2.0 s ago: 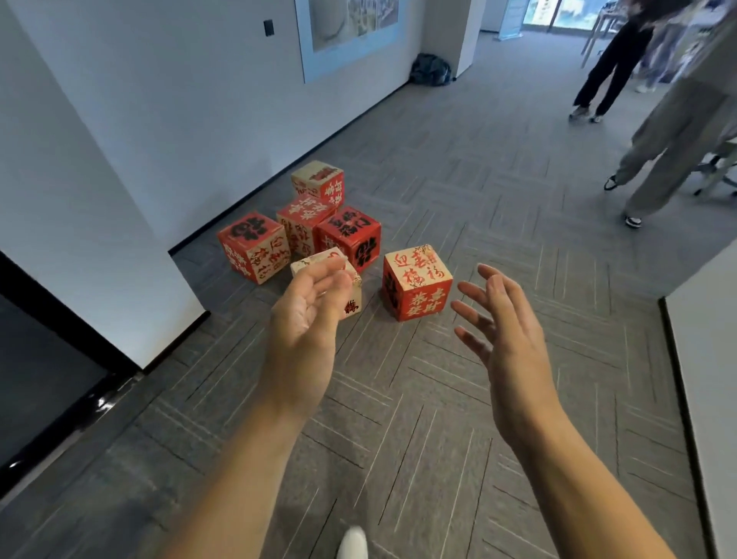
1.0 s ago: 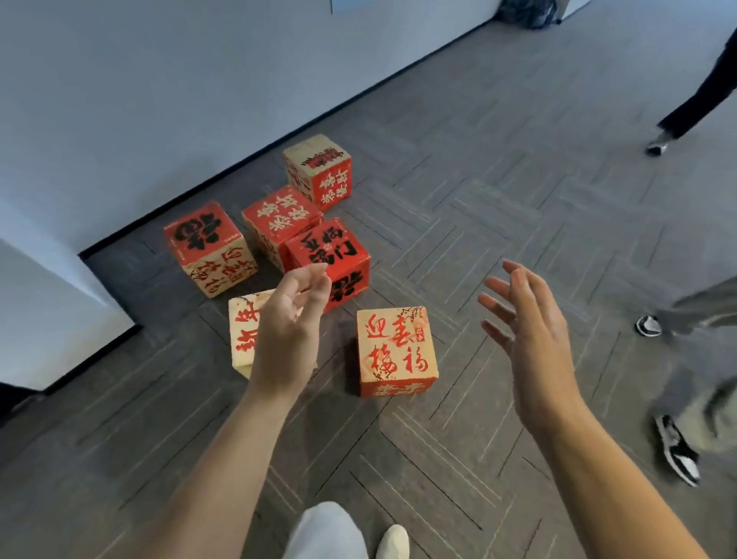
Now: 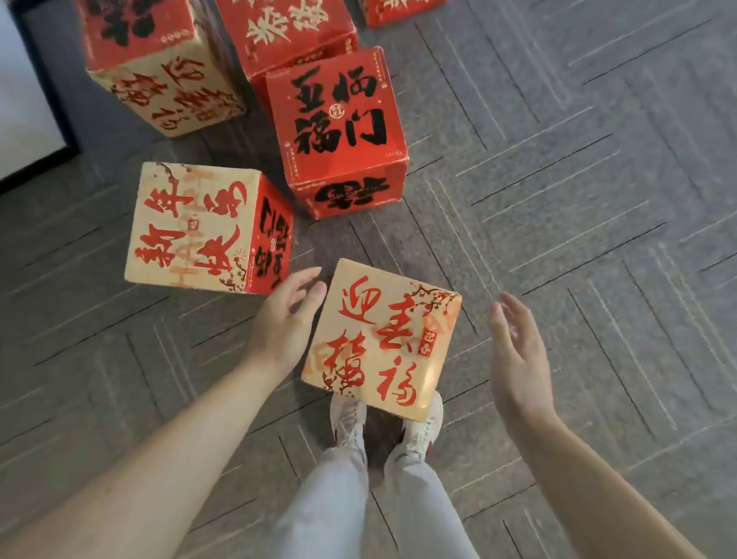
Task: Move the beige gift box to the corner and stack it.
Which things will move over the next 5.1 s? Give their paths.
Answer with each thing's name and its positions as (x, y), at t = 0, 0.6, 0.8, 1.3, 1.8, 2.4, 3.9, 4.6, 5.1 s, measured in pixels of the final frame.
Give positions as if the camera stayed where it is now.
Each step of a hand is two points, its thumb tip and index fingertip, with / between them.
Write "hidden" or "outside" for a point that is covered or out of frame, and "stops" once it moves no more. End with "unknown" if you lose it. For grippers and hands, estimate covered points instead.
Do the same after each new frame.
beige gift box with red 迎春接福 calligraphy: (381, 338) (389, 340) (395, 325) outside hidden hidden hidden hidden hidden
left hand: (322, 281)/(324, 267) (331, 297)/(328, 288) (322, 285)/(322, 272) unknown
right hand: (498, 304)/(500, 291) (438, 306)/(447, 313) (453, 289)/(464, 291) unknown

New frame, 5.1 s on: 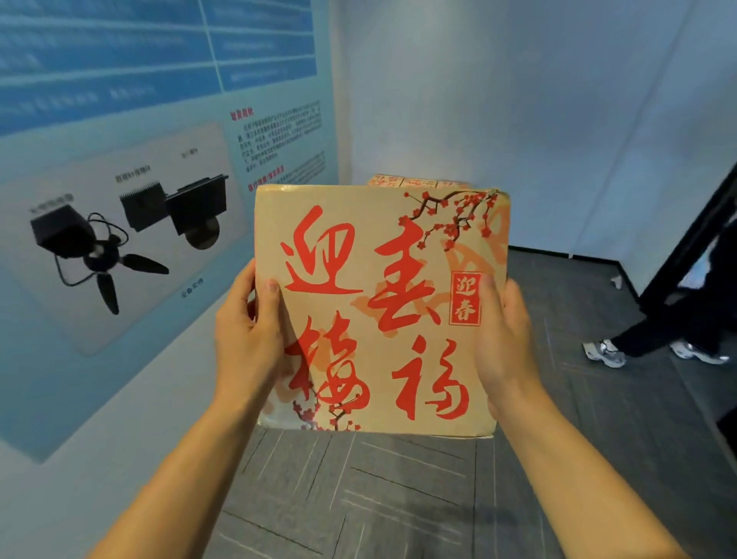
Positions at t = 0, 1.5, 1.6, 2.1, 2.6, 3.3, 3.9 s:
beige gift box with red 迎春接福 calligraphy: (380, 309) (377, 125) (378, 127) (392, 122) (395, 106) (388, 124) (386, 148)
left hand: (268, 275)/(270, 256) (346, 125)/(347, 120) (350, 128)/(352, 124) (370, 124)/(370, 123) (377, 106)/(375, 101) (373, 136)/(371, 131) (373, 160)/(371, 158)
right hand: (488, 272)/(475, 275) (407, 122)/(407, 126) (408, 123)/(407, 128) (416, 118)/(417, 123) (413, 98)/(413, 106) (402, 123)/(405, 131) (400, 152)/(403, 154)

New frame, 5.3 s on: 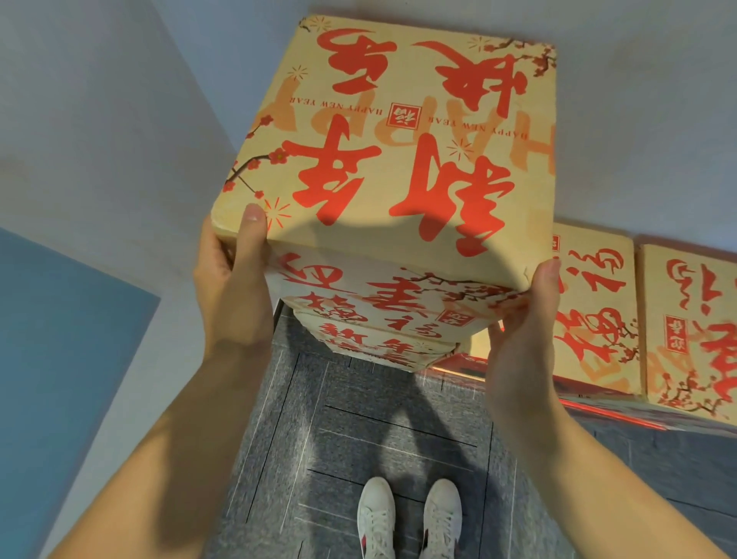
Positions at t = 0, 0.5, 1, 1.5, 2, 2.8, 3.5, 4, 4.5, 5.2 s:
beige gift box with red 迎春接福 calligraphy: (394, 184) (391, 187) (389, 189) (384, 197) stops

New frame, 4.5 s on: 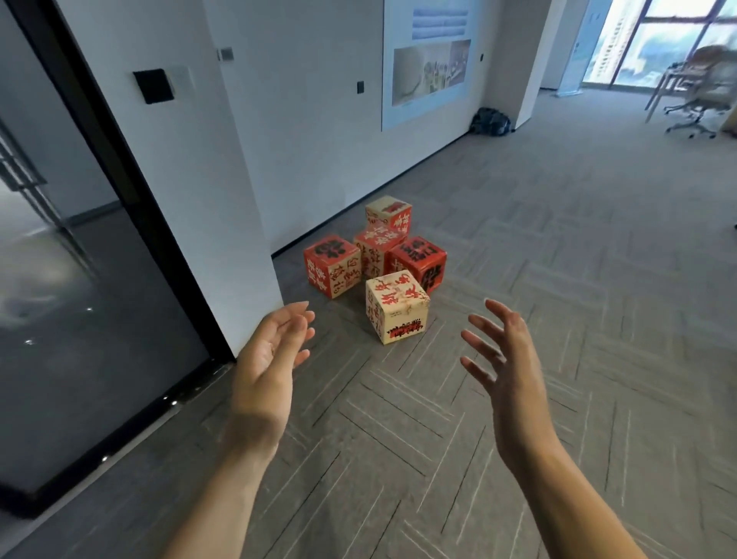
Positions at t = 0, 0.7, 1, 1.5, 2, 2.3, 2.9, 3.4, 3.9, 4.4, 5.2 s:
beige gift box with red 新年快乐 calligraphy: (397, 307) (397, 307) (397, 307) (397, 307) (398, 306) (393, 298) (384, 184) (374, 126) (332, 153) (395, 313) hidden
left hand: (300, 315)/(309, 305) (406, 174)/(403, 179) (399, 171)/(396, 179) (377, 226)/(376, 233) (376, 284)/(374, 288) (379, 278)/(376, 281) (373, 160)/(373, 157) (368, 98)/(361, 93) (380, 115)/(364, 103) (656, 269)/(644, 299) unknown
right hand: (515, 307)/(484, 297) (490, 151)/(486, 168) (466, 160)/(462, 172) (424, 215)/(423, 221) (412, 273)/(421, 282) (413, 268)/(416, 276) (420, 158)/(416, 161) (412, 87)/(406, 86) (357, 82)/(346, 84) (388, 146)/(365, 146) unknown

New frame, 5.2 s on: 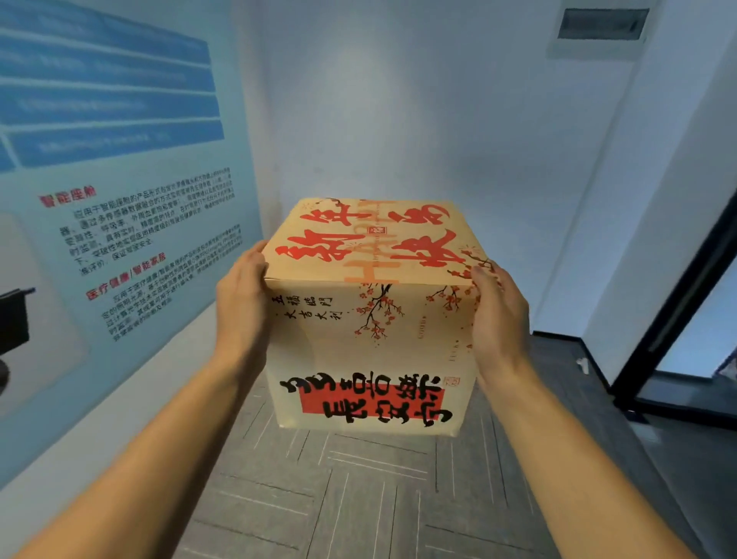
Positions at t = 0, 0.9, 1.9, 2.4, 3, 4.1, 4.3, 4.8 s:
beige gift box with red 新年快乐 calligraphy: (373, 311) (345, 181) (358, 163) (359, 186) (357, 214) (355, 220) stops
left hand: (263, 260)/(291, 245) (301, 157)/(302, 154) (333, 151)/(333, 150) (339, 182)/(341, 181) (345, 220)/(342, 213) (338, 231)/(340, 220) stops
right hand: (480, 267)/(465, 259) (386, 163)/(382, 161) (383, 159)/(384, 157) (380, 187)/(383, 188) (377, 224)/(379, 221) (375, 228)/(378, 224) (376, 228)/(378, 223) (380, 228)/(383, 230)

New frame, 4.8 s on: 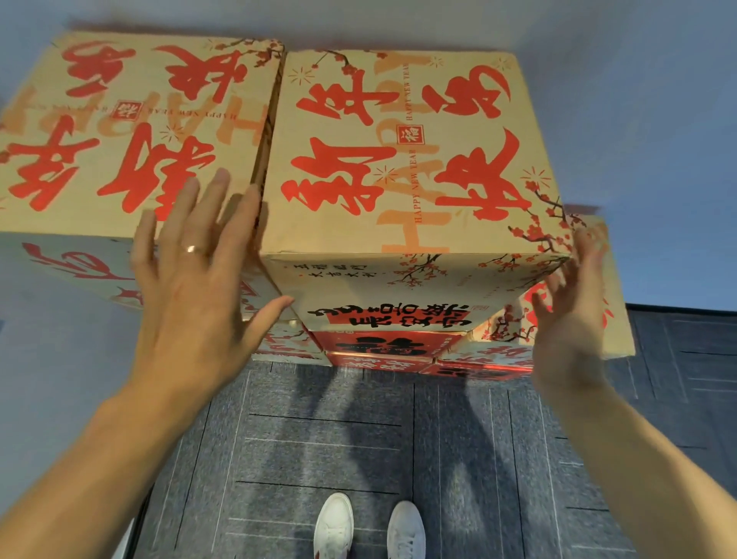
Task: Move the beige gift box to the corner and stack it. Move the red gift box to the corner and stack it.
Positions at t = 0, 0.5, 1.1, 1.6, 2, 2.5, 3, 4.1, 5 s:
beige gift box with red 新年快乐 calligraphy: (409, 187) (412, 187) (395, 186) (396, 184) (442, 107) (442, 107) (442, 107) hidden hidden
left hand: (289, 297)/(242, 192) (310, 311)/(283, 277) (295, 302)/(266, 278) (307, 307)/(270, 280) (267, 215)/(237, 224) unknown
right hand: (588, 246)/(569, 222) (575, 254)/(541, 230) (553, 270)/(513, 242) (553, 263)/(520, 241) (659, 198)/(614, 178) unknown

